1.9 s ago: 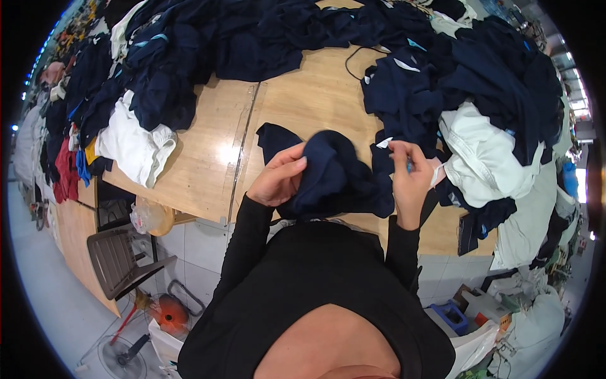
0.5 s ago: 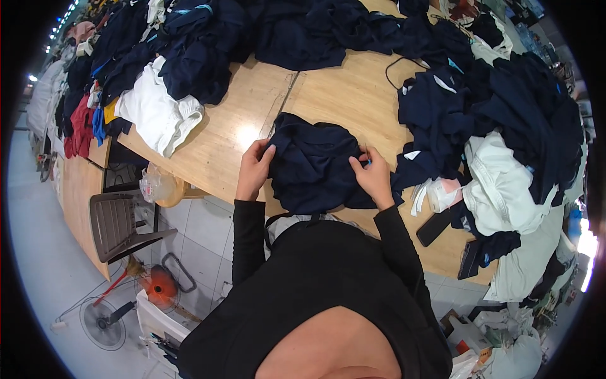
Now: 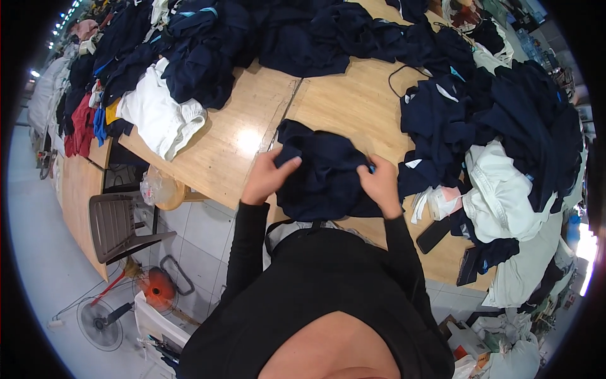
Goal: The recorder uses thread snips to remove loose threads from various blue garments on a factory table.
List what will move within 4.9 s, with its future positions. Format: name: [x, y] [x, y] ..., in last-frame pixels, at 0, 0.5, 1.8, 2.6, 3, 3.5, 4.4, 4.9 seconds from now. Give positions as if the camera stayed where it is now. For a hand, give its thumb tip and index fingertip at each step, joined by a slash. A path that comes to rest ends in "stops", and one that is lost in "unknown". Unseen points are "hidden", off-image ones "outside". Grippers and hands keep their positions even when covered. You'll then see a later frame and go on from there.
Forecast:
navy garment with blue collar trim: [322, 174] [345, 162] [343, 167] [335, 162] [327, 163] stops
blue-handled thread snips: [372, 170] [403, 196] [408, 207] [383, 209] [434, 206] [441, 340] [433, 296] [433, 213]
left hand: [288, 160]/[287, 148] [294, 134]/[296, 128] [320, 173]/[340, 161] [301, 192]/[309, 140] [251, 172]/[239, 148] [286, 164]/[279, 140] [323, 183]/[321, 181] [287, 141]/[267, 115]
right hand: [362, 165]/[368, 165] [390, 190]/[390, 187] [387, 202]/[394, 202] [366, 201]/[363, 196] [428, 191]/[415, 191] [478, 378]/outside [472, 327]/[478, 322] [435, 197]/[419, 190]

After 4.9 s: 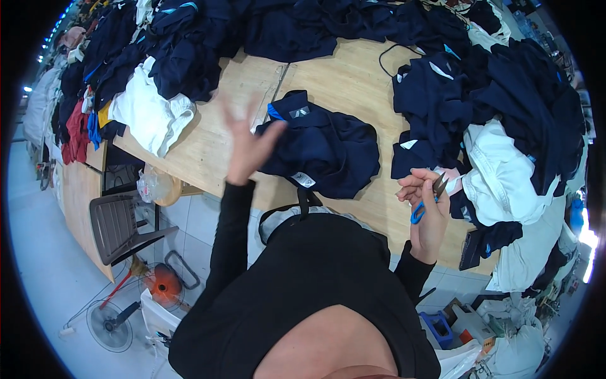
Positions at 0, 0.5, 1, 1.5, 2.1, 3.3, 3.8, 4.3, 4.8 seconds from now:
navy garment with blue collar trim: [319, 147] [319, 147] [325, 149] [321, 148] [295, 145] [306, 143] [303, 145] [305, 144] [310, 151]
blue-handled thread snips: [430, 196] [437, 197] [389, 145] [396, 145] [348, 159] [403, 154] [365, 180] [358, 176] [415, 169]
left hand: [277, 126]/[254, 101] [276, 131]/[264, 115] [292, 133]/[255, 116] [294, 130]/[270, 110] [328, 173]/[330, 150] [337, 148]/[333, 138] [337, 166]/[318, 147] [338, 170]/[320, 151] [344, 203]/[356, 184]
right hand: [432, 179]/[414, 172] [431, 183]/[419, 178] [375, 142]/[381, 142] [383, 138]/[382, 143] [329, 161]/[329, 166] [385, 144]/[380, 146] [348, 177]/[367, 169] [345, 174]/[361, 172] [404, 157]/[407, 155]

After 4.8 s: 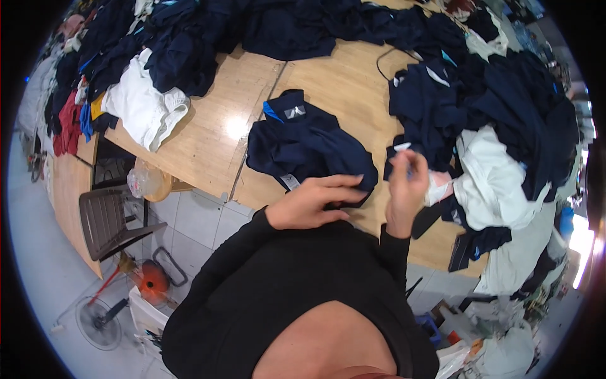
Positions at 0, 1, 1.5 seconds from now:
navy garment with blue collar trim: [308, 150] [324, 149] [324, 152]
blue-handled thread snips: [410, 172] [418, 187] [409, 181]
left hand: [339, 202]/[352, 184] [329, 160]/[337, 138] [346, 199]/[338, 189]
right hand: [400, 160]/[403, 158] [397, 171]/[400, 166] [379, 163]/[387, 162]

